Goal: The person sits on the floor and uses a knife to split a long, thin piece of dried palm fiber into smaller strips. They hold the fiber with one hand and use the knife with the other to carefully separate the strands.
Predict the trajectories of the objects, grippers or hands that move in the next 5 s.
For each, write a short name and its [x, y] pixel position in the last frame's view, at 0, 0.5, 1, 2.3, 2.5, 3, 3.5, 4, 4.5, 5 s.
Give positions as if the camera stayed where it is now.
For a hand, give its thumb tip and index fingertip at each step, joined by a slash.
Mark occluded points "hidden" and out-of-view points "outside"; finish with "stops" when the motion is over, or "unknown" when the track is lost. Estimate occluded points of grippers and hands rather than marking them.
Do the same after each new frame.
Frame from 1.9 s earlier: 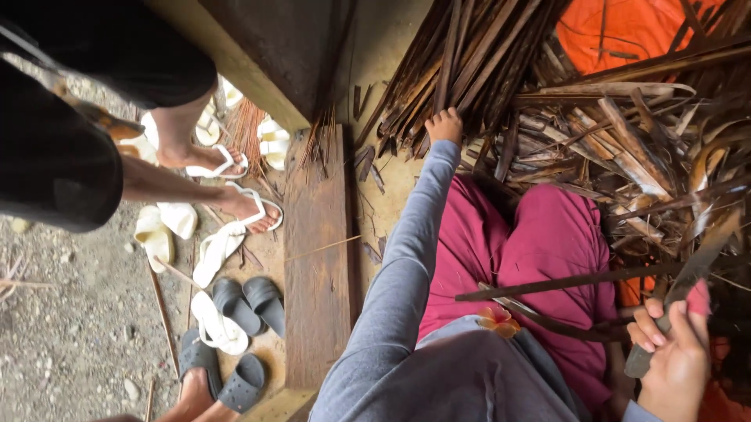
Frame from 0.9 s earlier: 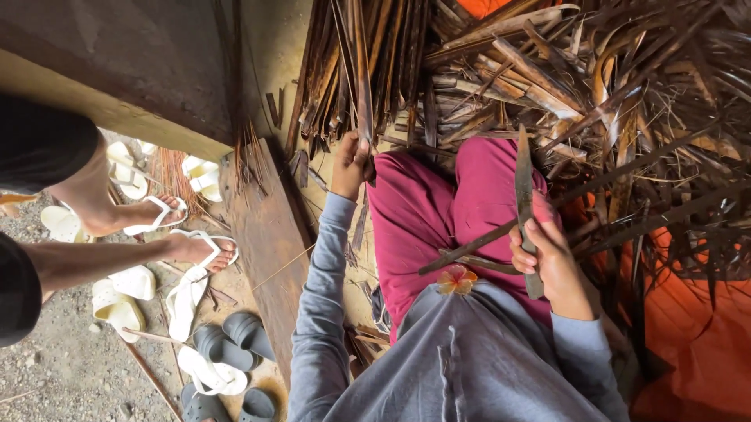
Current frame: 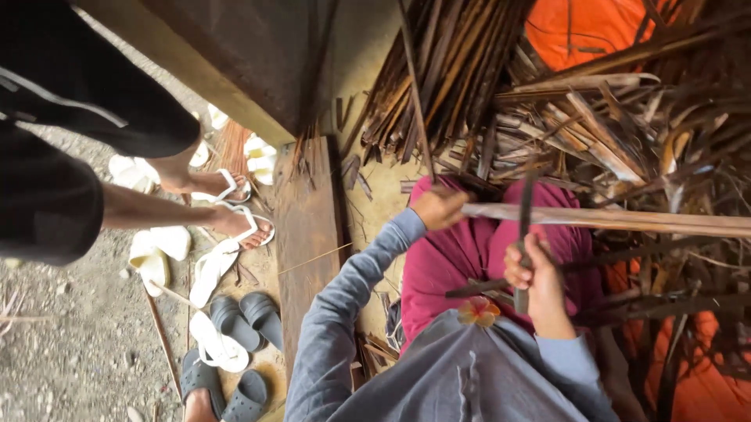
knife: [523, 240] [564, 268] [532, 276] [536, 267] [534, 260] [526, 261] [630, 246] outside outside [749, 332]
dried palm leaflet with thin midrib: [610, 219] [704, 302] [630, 199] [684, 233] [688, 262] [689, 250] [653, 240] [657, 265] [634, 291] [640, 254]
left hand: [471, 212]/[470, 192] [522, 240]/[523, 220] [510, 260]/[510, 258] [512, 272]/[528, 257] [519, 272]/[519, 253] [498, 266]/[508, 262] [468, 261]/[477, 265] [445, 248]/[448, 248] [398, 218]/[406, 217] [419, 210]/[424, 208]
right hand: [538, 238]/[532, 241] [563, 283]/[550, 284] [545, 290]/[536, 266] [550, 280]/[543, 278] [545, 269]/[530, 276] [542, 279]/[531, 261] [637, 261]/[635, 252] outside unknown

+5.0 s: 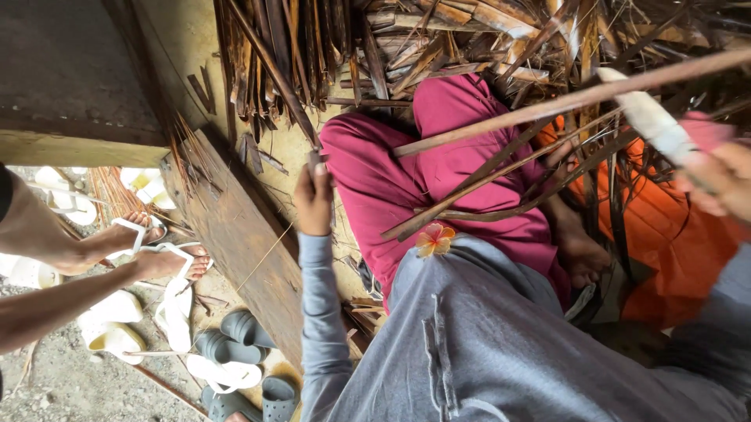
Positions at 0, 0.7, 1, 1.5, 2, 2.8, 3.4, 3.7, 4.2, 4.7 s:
knife: [669, 135] [450, 201] [432, 196] [509, 140] [443, 194] [549, 126] [656, 108] [440, 203] [488, 163] [565, 128]
dried palm leaflet with thin midrib: [552, 108] [477, 106] [487, 110] [491, 148] [537, 132] [534, 130] [533, 143] [555, 126] [486, 148] [498, 156]
left hand: [322, 168]/[328, 161] [419, 191]/[428, 202] [419, 198]/[418, 217] [405, 215]/[409, 228] [421, 214]/[423, 193] [386, 223]/[397, 202] [342, 226]/[359, 207] [387, 216]/[401, 215] [367, 224]/[369, 248] [337, 244]/[351, 236]
right hand: [676, 164]/[659, 168] [479, 222]/[459, 178] [452, 214]/[432, 183] [526, 165]/[516, 125] [472, 199]/[460, 219] [561, 161]/[552, 108] [657, 132]/[648, 76] [462, 214]/[445, 208] [505, 179]/[486, 148] [575, 162]/[569, 109]

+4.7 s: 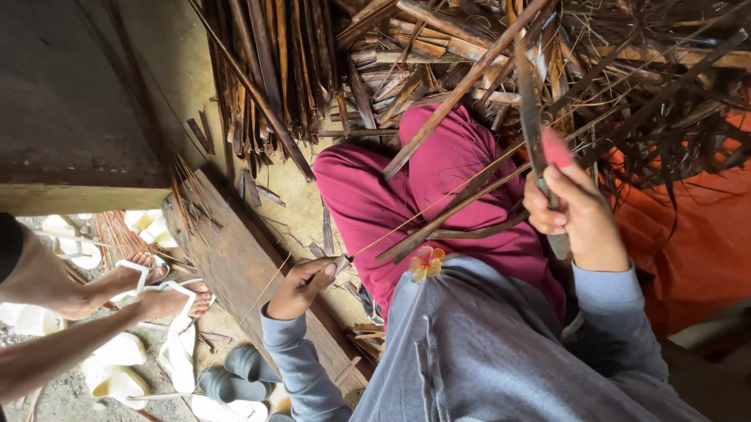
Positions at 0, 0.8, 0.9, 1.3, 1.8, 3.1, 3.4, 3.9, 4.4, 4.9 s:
knife: [536, 147] [428, 224] [442, 210] [501, 171] [503, 170] [467, 199] [513, 173] [647, 146] [425, 234] [499, 183]
dried palm leaflet with thin midrib: [481, 176] [500, 158] [497, 152] [489, 169] [502, 163] [493, 166] [483, 188] [441, 161] [538, 159] [540, 156]
left hand: [332, 270]/[346, 262] [360, 265]/[371, 249] [356, 265]/[368, 251] [336, 274]/[348, 261] [352, 263]/[355, 258] [396, 245]/[402, 254] [374, 257]/[381, 263] [334, 260]/[338, 255] [396, 247]/[407, 246] [377, 258]/[389, 259]
right hand: [549, 178]/[538, 129] [449, 238]/[427, 212] [457, 227]/[439, 199] [513, 188]/[500, 160] [514, 196]/[501, 162] [485, 221]/[466, 191] [530, 196]/[517, 152] [646, 172]/[662, 115] [453, 254]/[428, 225] [515, 215]/[492, 181]

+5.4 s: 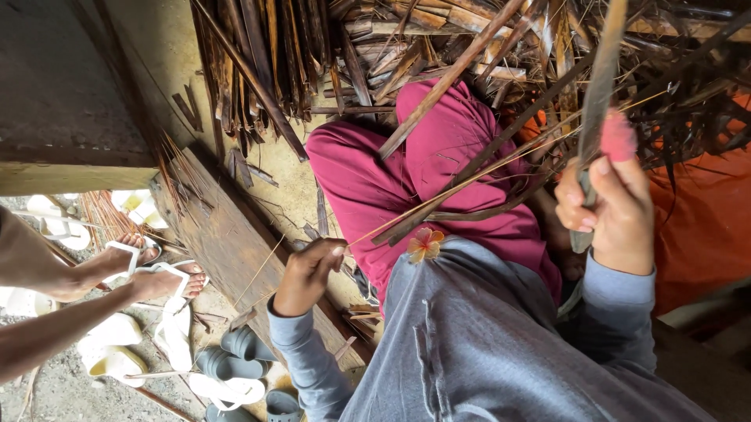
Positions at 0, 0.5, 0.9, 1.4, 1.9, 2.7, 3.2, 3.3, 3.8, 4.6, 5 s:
knife: [595, 117] [479, 192] [467, 173] [455, 194] [503, 154] [426, 210] [485, 165] [538, 136] [428, 213] [422, 222] [537, 113]
dried palm leaflet with thin midrib: [493, 168] [268, 228] [403, 210] [437, 203] [439, 213] [425, 203] [432, 211] [433, 214] [427, 208] [418, 207] [369, 215]
left hand: [339, 252]/[348, 250] [188, 305]/[203, 300] [304, 245]/[318, 240] [430, 217]/[438, 199] [425, 231]/[434, 224] [417, 215]/[426, 219] [419, 226]/[431, 222] [412, 229]/[425, 226] [415, 224]/[426, 237] [409, 217]/[420, 218] [333, 234]/[346, 221]
right hand: [597, 167]/[604, 109] [505, 228]/[478, 182] [488, 207]/[465, 161] [483, 220]/[456, 192] [513, 200]/[504, 202] [461, 237]/[439, 189] [506, 195]/[495, 178] [550, 170]/[545, 120] [458, 240]/[436, 227] [451, 237]/[428, 209] [542, 155]/[548, 110]

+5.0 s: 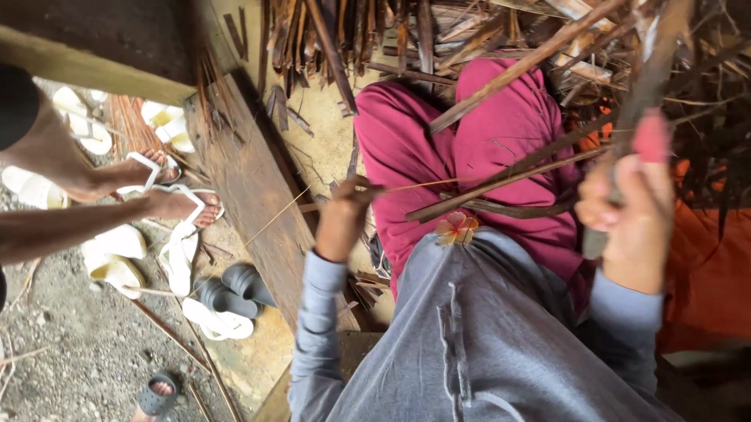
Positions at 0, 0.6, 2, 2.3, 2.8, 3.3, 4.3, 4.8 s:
knife: [634, 117] [651, 131] [468, 172] [481, 172] [491, 184] [492, 176] [650, 131] outside
dried palm leaflet with thin midrib: [411, 186] [282, 208] [285, 219] stops
dried palm leaflet with thin midrib: [331, 56] [331, 56] [658, 89] [658, 117] [663, 85] [654, 88] [666, 124] [668, 136]
left hand: [367, 196]/[384, 187] [271, 214]/[270, 206] [442, 157]/[444, 155] [454, 172]/[464, 156] [481, 169]/[463, 205] [463, 193]/[478, 170] [439, 212]/[452, 200] [412, 195]/[438, 185]
right hand: [626, 164]/[645, 118] [643, 163]/[670, 119] [490, 200]/[491, 142] [501, 199]/[490, 154] [516, 207]/[486, 177] [509, 201]/[495, 192] [659, 149]/[657, 110] outside

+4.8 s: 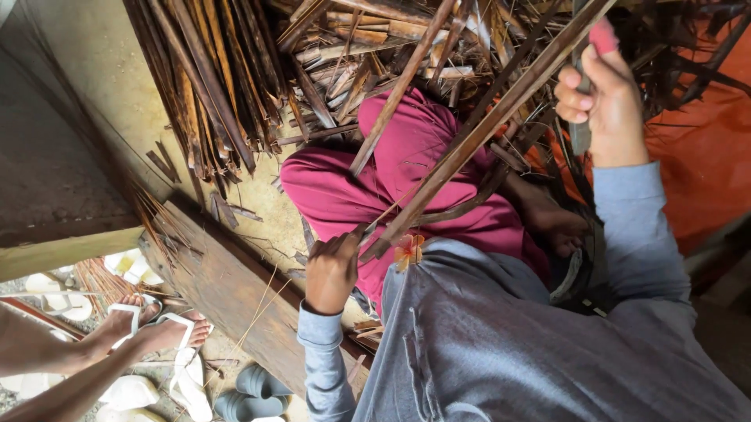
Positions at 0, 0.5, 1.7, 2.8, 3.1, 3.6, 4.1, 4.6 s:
knife: [580, 59] [630, 52] hidden [370, 217] [389, 185] [389, 198] [385, 192] [454, 121]
dried palm leaflet with thin midrib: [499, 117] [472, 122] [439, 199] [391, 134] [404, 135] [414, 132] [431, 135] [431, 144]
left hand: [347, 244]/[364, 226] [323, 244]/[326, 227] [190, 303]/[190, 289] [356, 226]/[368, 241] [356, 234]/[366, 242] [357, 240]/[358, 231] [339, 246]/[347, 226] [299, 261]/[312, 233]
right hand: [586, 56]/[593, 17] [643, 14]/outside [187, 301]/[187, 280] [397, 228]/[374, 202] [414, 201]/[394, 173] [409, 206]/[388, 190] [411, 203]/[392, 211] [469, 152]/[447, 109]

